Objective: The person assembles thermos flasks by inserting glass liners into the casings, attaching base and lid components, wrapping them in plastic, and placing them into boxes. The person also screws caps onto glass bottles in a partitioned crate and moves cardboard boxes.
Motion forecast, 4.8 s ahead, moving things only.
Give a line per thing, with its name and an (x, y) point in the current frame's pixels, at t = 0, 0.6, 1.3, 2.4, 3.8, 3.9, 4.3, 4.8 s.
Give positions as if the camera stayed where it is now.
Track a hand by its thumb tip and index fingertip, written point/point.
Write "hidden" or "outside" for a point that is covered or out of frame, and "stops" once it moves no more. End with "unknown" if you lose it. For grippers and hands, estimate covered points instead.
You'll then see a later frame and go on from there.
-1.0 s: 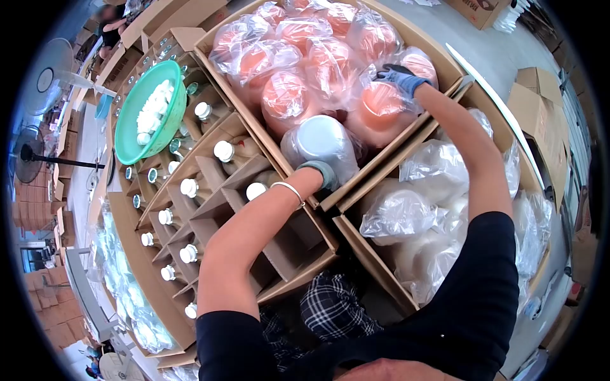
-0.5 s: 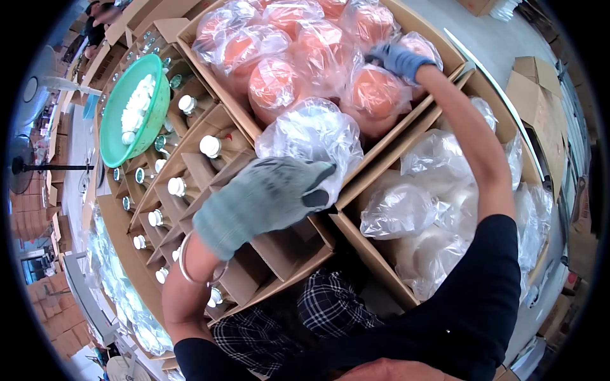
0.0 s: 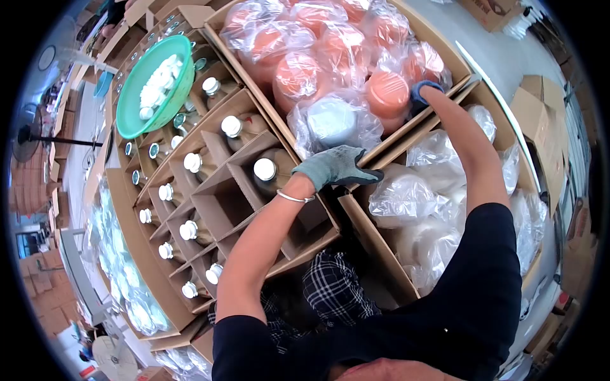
pink flask casing in plastic bag: (388, 101) (517, 35) (290, 316) (252, 378) (266, 368) (266, 368) (279, 368) outside
orange flask base: (388, 89) (341, 144) (238, 267) (203, 362) (129, 271) (119, 285) (182, 317) (137, 299)
silver glass liner with white cap: (274, 170) (274, 170) (274, 170) (274, 170) (133, 321) (118, 329) (199, 350) hidden
left hand: (382, 179)/(361, 175) (338, 206)/(317, 165) (251, 345)/(242, 327) outside/(155, 356) (156, 295)/(154, 258) (146, 310)/(143, 274) (210, 330)/(220, 311) (149, 344)/(133, 330)
right hand: (417, 108)/(416, 103) (586, 144)/(564, 90) (312, 319)/(312, 294) outside/(197, 375) (204, 374)/outside outside outside/(179, 339) (222, 358)/(221, 336)

